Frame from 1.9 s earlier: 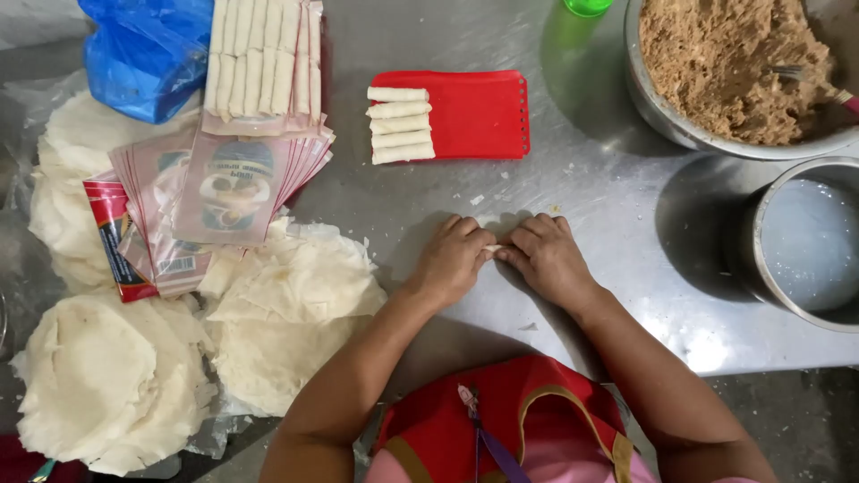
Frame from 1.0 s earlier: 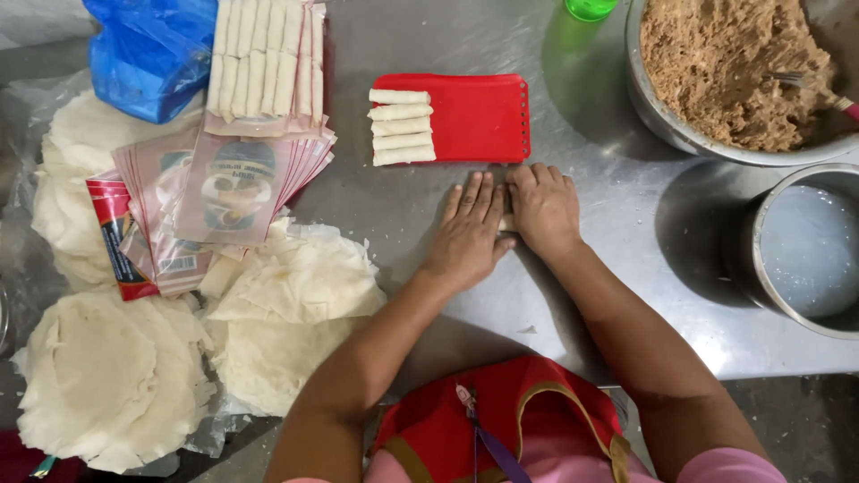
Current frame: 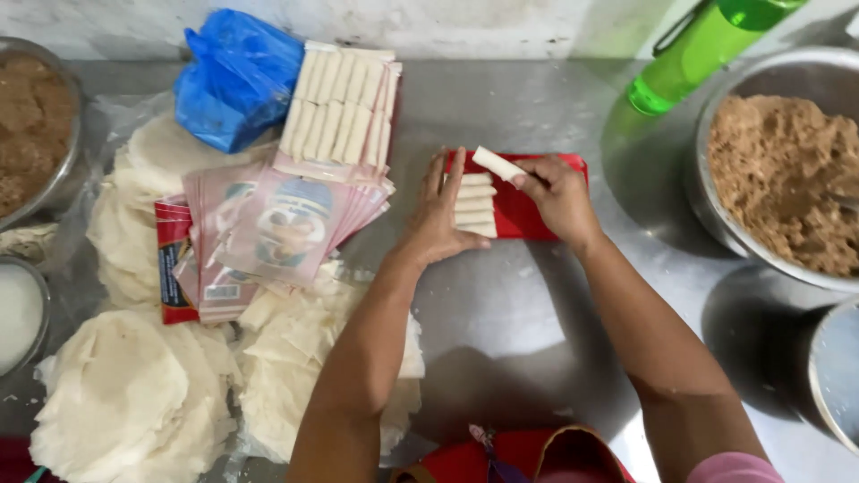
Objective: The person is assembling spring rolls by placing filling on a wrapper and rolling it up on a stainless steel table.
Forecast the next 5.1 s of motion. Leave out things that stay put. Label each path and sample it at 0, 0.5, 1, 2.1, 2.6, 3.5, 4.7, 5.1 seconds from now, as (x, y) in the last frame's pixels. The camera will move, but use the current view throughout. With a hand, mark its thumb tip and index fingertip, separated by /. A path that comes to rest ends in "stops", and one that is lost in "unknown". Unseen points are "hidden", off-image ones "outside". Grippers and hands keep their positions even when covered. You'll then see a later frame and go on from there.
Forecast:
spring roll: (499, 165) (510, 227) (520, 230) (465, 168) stops
thin wrapper / spring roll: hidden hidden hidden hidden hidden (495, 321) (585, 338) (540, 342)
left hand: (487, 254)/(461, 150) (507, 232)/(511, 212) (510, 228)/(512, 217) (415, 192)/(403, 152) (383, 348)/(384, 342) (458, 301)/(468, 299) (518, 337)/(498, 291) (525, 347)/(529, 336)
right hand: (512, 179)/(512, 165) (603, 274)/(613, 241) (779, 385)/(807, 387) (768, 372)/(791, 375) (790, 348)/(796, 377) (521, 366)/(533, 334) (667, 318)/(652, 318) (576, 339)/(573, 338)

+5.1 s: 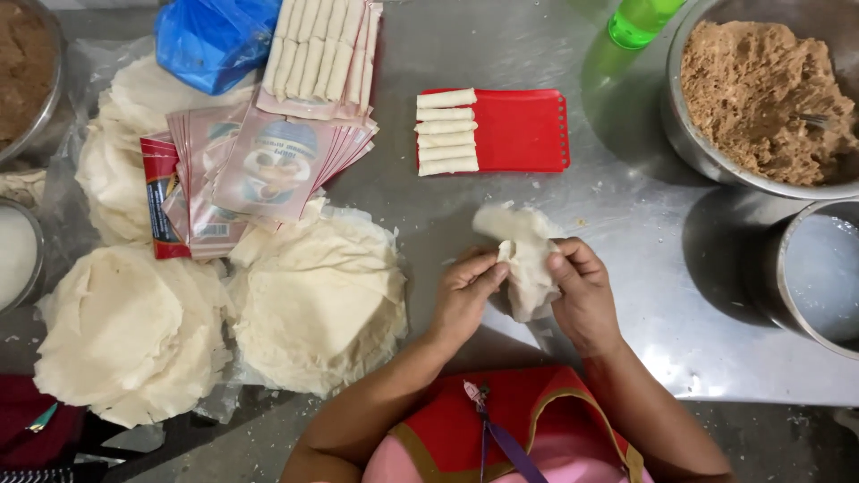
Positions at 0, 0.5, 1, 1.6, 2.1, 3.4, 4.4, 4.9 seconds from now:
thin wrapper / spring roll: (521, 262) (342, 268) (472, 296) (505, 267) (552, 263) (556, 269) (549, 242) (549, 242)
thin round spring roll wrapper: hidden (585, 251) (417, 247) stops
left hand: (507, 265)/(511, 256) (319, 274)/(338, 263) (448, 285)/(462, 253) (466, 225)/(475, 216) (516, 250)/(508, 216) (556, 241)/(561, 236) (512, 208)/(517, 166) (511, 314)/(524, 295)
right hand: (555, 257)/(553, 258) (668, 229)/(631, 212) (480, 293)/(475, 243) (556, 243)/(559, 232) (606, 239)/(608, 218) (594, 246)/(621, 206) (595, 275)/(616, 235) (771, 219)/(757, 211)

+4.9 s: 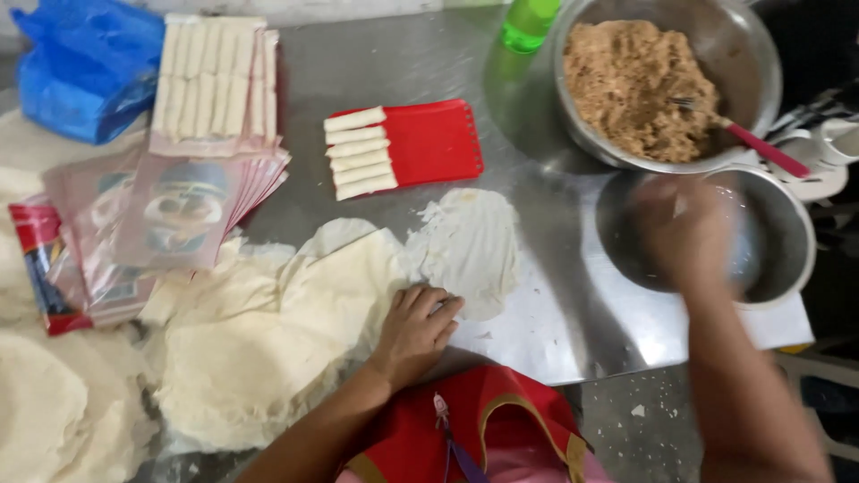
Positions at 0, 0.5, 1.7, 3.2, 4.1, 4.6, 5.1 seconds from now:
red-handled fork: (732, 127) (746, 71) (497, 264) (677, 131) stops
left hand: (451, 325)/(460, 304) (447, 309)/(454, 315) (458, 303)/(457, 311) (472, 282)/(475, 284) (480, 288)/(488, 283) (448, 312)/(450, 282) (453, 300)/(481, 285)
right hand: (663, 198)/(650, 193) (717, 74)/(746, 70) (532, 268)/(521, 263) (492, 289)/(492, 277) (501, 296)/(508, 291) (486, 291)/(491, 278) (645, 272)/(686, 232)

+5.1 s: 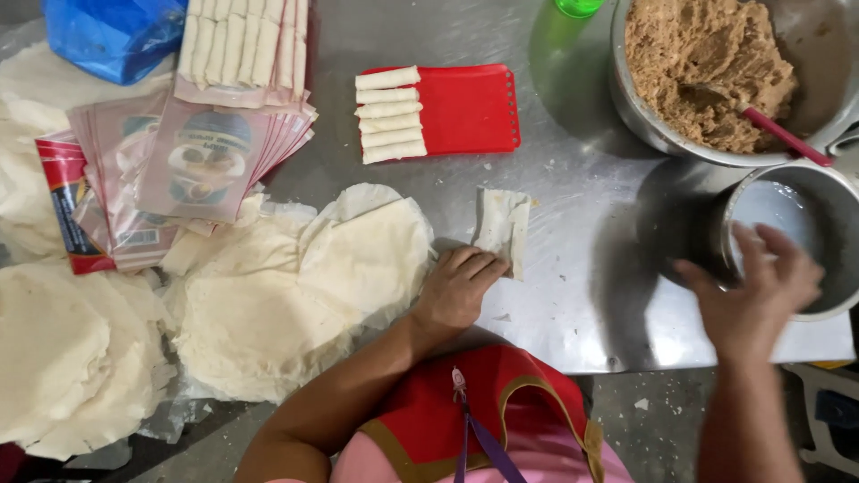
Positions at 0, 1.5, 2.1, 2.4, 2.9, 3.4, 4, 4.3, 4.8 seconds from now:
thin wrapper / spring roll: (502, 235) (500, 238) (501, 232) (504, 232) (502, 231) (513, 213) (512, 194) (484, 209) (454, 141)
left hand: (474, 277)/(506, 263) (475, 274)/(480, 265) (488, 240)/(489, 241) (491, 225)/(498, 223) (497, 231)/(498, 228) (510, 253)/(507, 206) (504, 227)/(506, 191) (410, 174)/(399, 134) (405, 175)/(379, 137)
right hand: (682, 267)/(737, 228) (502, 293)/(509, 259) (507, 255)/(514, 245) (513, 219)/(520, 215) (506, 237)/(512, 230) (522, 205)/(522, 200) (514, 204)/(513, 186) (503, 214)/(501, 205) (467, 144)/(463, 125)

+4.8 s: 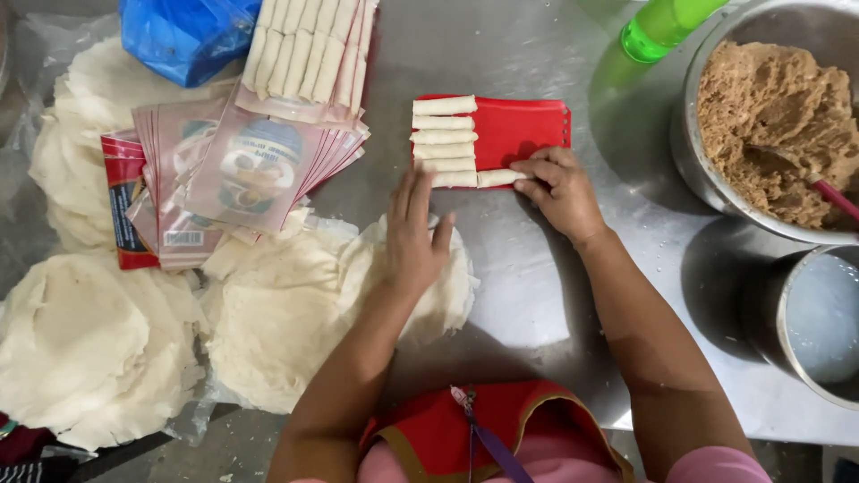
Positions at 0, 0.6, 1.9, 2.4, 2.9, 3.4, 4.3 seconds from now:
thin round spring roll wrapper: (432, 288) (436, 350) (530, 365) (528, 266) stops
red-handled fork: (819, 185) (819, 185) (819, 185) (819, 185) (819, 185) (832, 171) (605, 287)
left hand: (451, 210)/(432, 170) (441, 294)/(450, 290) (532, 339)/(515, 330) (499, 309)/(507, 310) (512, 347)/(507, 322) (512, 262)/(516, 219) (480, 307)/(480, 306)
right hand: (514, 182)/(513, 163) (496, 314)/(503, 230) (560, 346)/(554, 332) (677, 251)/(678, 241) (730, 207)/(736, 207) (848, 182)/(844, 175) (617, 302)/(592, 280)

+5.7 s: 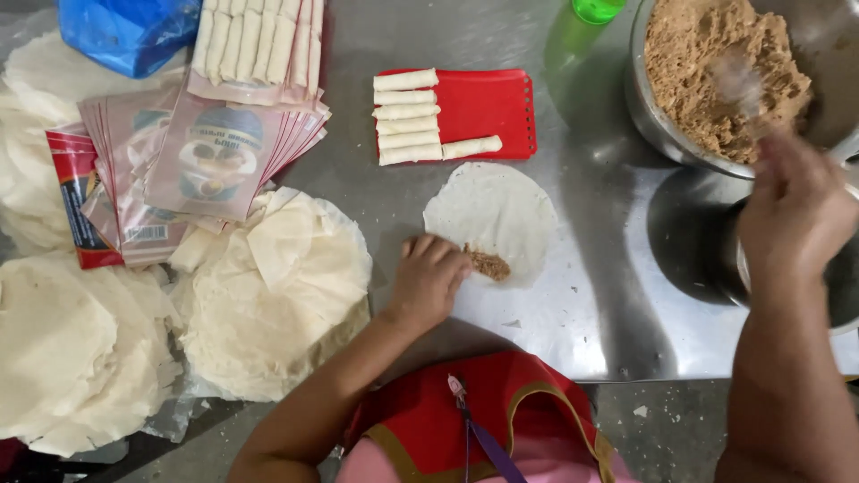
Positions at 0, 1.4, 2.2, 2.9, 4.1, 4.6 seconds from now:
thin round spring roll wrapper: (491, 224) (497, 241) (489, 257) (483, 262) (489, 250) (488, 247)
red-handled fork: (765, 134) (748, 119) stops
left hand: (462, 267)/(463, 271) (492, 276)/(500, 270) (485, 292)/(492, 294) (465, 296)/(480, 285) (478, 257)/(480, 248) (478, 262)/(480, 258)
right hand: (769, 157)/(771, 131) (515, 293)/(523, 292) (494, 307)/(492, 289) (698, 269)/(735, 243) (495, 272)/(506, 253) (497, 263)/(502, 256)

